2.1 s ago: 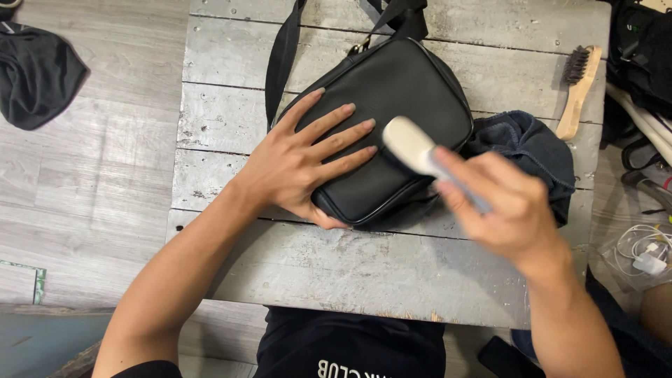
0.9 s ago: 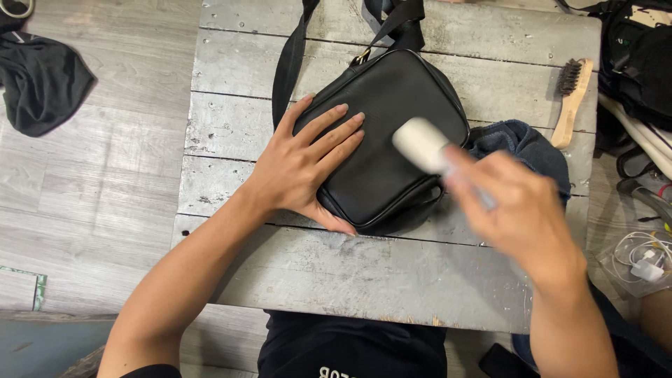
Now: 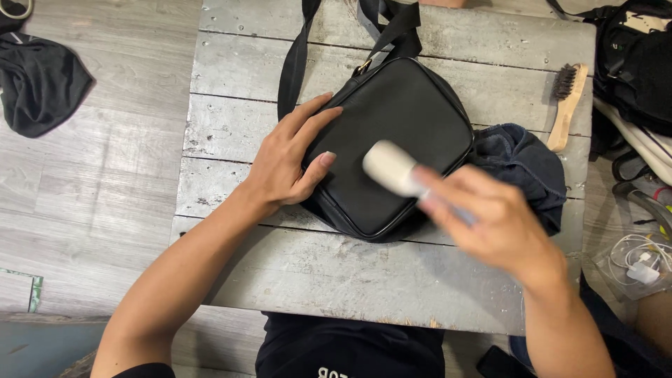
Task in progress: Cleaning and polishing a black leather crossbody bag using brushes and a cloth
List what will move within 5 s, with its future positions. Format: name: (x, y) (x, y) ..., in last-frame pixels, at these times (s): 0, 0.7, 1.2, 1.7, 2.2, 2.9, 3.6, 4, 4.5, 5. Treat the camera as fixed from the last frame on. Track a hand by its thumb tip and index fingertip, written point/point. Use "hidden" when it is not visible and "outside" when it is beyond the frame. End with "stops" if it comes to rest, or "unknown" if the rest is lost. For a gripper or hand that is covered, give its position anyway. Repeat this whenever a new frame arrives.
black leather crossbody bag: (385, 147) (391, 155) (392, 159) (384, 157) (387, 158) stops
white brush with grey handle: (416, 185) (415, 182) (403, 190) (429, 108) (375, 178) (393, 189) (401, 218) (416, 211) (456, 150) (393, 218)
left hand: (330, 154)/(338, 109) (322, 156)/(332, 129) (320, 162)/(329, 139) (317, 156)/(324, 130) (299, 148)/(320, 112) (310, 148)/(323, 118) (311, 148)/(327, 119) (312, 146)/(333, 119) (314, 152)/(342, 116) (317, 153)/(345, 117)
right hand: (430, 211)/(420, 176) (426, 207)/(416, 171) (420, 209)/(401, 184) (429, 124)/(429, 90) (388, 196)/(367, 166) (409, 210)/(389, 184) (420, 241)/(400, 216) (436, 230)/(417, 206) (457, 169)/(455, 134) (406, 235)/(389, 207)

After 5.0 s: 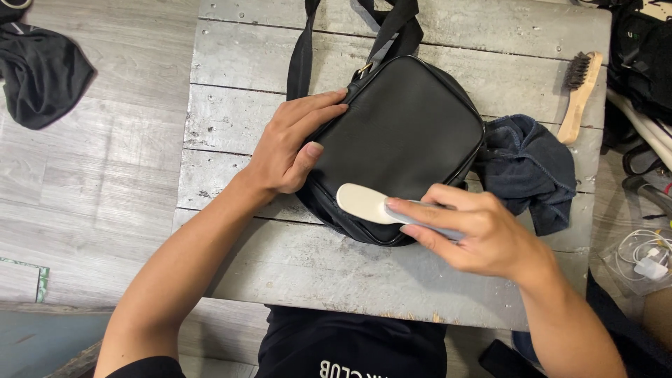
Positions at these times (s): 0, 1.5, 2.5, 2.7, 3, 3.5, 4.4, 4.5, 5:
white brush with grey handle: (395, 213) (398, 204) (432, 167) (431, 172) (409, 207) (468, 132) (429, 164) (438, 158) (436, 159)
left hand: (318, 146)/(346, 109) (316, 137)/(348, 103) (316, 136)/(347, 104) (317, 137)/(348, 104) (317, 136)/(348, 104) (317, 135)/(344, 98) (292, 88)/(332, 77) (295, 89)/(333, 80) (292, 81)/(328, 75)
right hand: (408, 230)/(391, 201) (409, 222)/(395, 193) (434, 186)/(429, 150) (437, 185)/(431, 154) (421, 223)/(405, 197) (469, 145)/(467, 117) (435, 174)/(428, 151) (443, 167)/(436, 143) (440, 168)/(432, 144)

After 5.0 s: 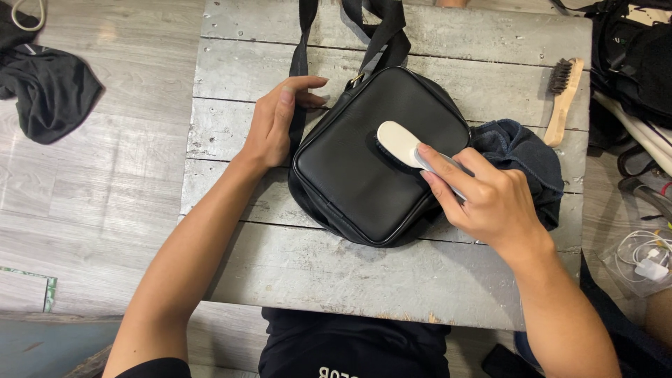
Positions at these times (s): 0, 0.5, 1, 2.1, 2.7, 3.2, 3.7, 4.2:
white brush with grey handle: (423, 160) (424, 156) (413, 163) (366, 143) (261, 82) (271, 94) (211, 80) (211, 80)
dark blue cloth: (520, 162) (520, 162) (520, 162) (520, 162) (520, 162) (533, 173) (382, 197) (378, 172)
left hand: (287, 90)/(322, 84) (306, 104)/(336, 94) (303, 101)/(333, 95) (285, 114)/(334, 82) (267, 104)/(245, 113) (271, 112)/(254, 79) (323, 169)/(340, 105) (306, 163)/(327, 95)
right hand: (431, 170)/(422, 147) (431, 168)/(425, 145) (424, 181)/(418, 154) (370, 160)/(362, 126) (505, 154)/(518, 127) (548, 143)/(548, 131) (322, 200)/(321, 193) (331, 179)/(325, 164)

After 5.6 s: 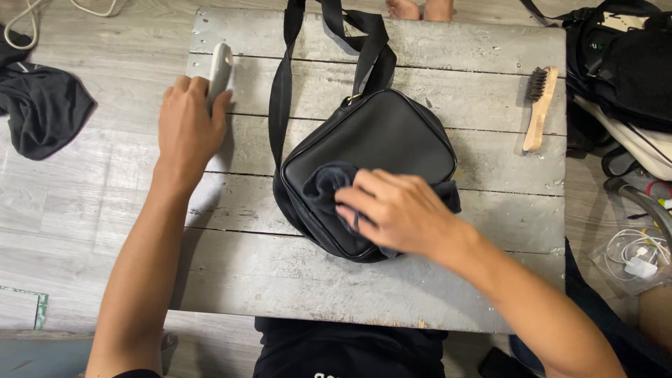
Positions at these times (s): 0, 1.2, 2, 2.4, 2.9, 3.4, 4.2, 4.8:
white brush with grey handle: (216, 89) (254, 119) (254, 119) (254, 119) (254, 119) (254, 119) (264, 132) (259, 125)
dark blue cloth: (368, 202) (419, 137) (405, 148) (416, 139) (463, 131) stops
wooden brush with dark bristles: (539, 107) (539, 107) (539, 107) (539, 107) (539, 107) (536, 105) (525, 120) (530, 112)
left hand: (230, 96)/(209, 96) (319, 173)/(335, 129) (329, 190)/(340, 133) (328, 207)/(347, 155) (229, 91)/(223, 66) (228, 111)/(206, 96) (227, 116)/(210, 103) (227, 111)/(208, 95)
right hand: (344, 212)/(341, 200) (397, 134)/(398, 118) (401, 153)/(399, 138) (405, 137)/(409, 123) (496, 104)/(501, 82) (535, 110)/(548, 95) (535, 116)/(533, 99) (533, 111)/(535, 95)

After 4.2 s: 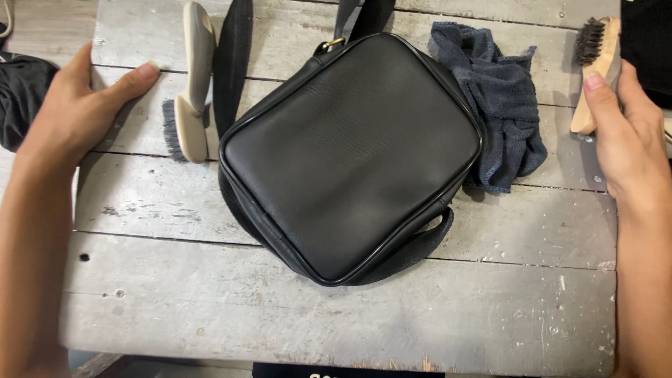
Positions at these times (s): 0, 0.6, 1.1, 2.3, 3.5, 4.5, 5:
white brush with grey handle: (195, 86) (191, 76) (192, 76) (202, 86) (203, 85) (372, 175) (427, 107)
dark blue cloth: (489, 103) (486, 100) (488, 100) (487, 110) (492, 57) (531, 19) (531, 19)
small grey wooden plank table: (349, 136) (359, 133) (357, 139) (360, 138) (361, 131) stops
wooden brush with dark bristles: (595, 75) (609, 60) (610, 56) (598, 64) (622, 41) stops
left hand: (152, 67)/(134, 51) (150, 59)/(130, 39) (147, 57)/(128, 38) (146, 53)/(124, 32) (209, 40)/(171, 50) (344, 178)/(368, 173) (276, 253)/(337, 142)
right hand: (596, 77)/(589, 56) (598, 67)/(596, 47) (596, 69)/(594, 52) (594, 69)/(629, 48) (470, 89)/(471, 62) (329, 290)/(372, 158) (433, 145)/(448, 110)

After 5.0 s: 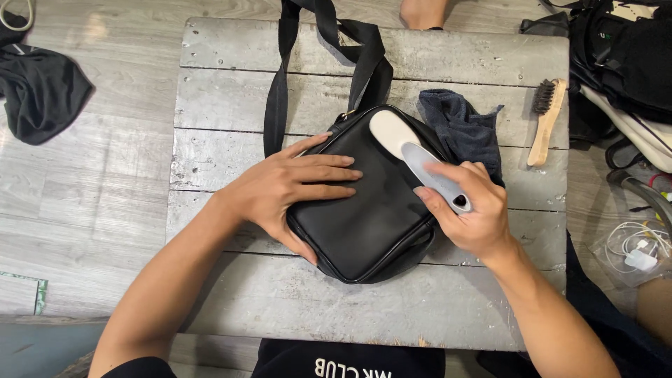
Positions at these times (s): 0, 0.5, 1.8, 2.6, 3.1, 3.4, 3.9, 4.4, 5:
black leather crossbody bag: (368, 193) (377, 186) stops
white brush with grey handle: (417, 159) (422, 156) (409, 169) (410, 166) (409, 164) (409, 164) (375, 212) (419, 141) (370, 216)
left hand: (316, 268)/(355, 193) (325, 179)/(342, 150) (320, 160)/(351, 130) (319, 161)/(352, 128) (321, 161)/(352, 128) (321, 160)/(352, 129) stops
right hand: (420, 189)/(430, 167) (425, 177)/(430, 147) (420, 183)/(415, 158) (419, 181)/(414, 156) (420, 180)/(415, 155) (420, 179)/(415, 154) (391, 229)/(382, 207) (423, 158)/(422, 130) (387, 228)/(371, 206)

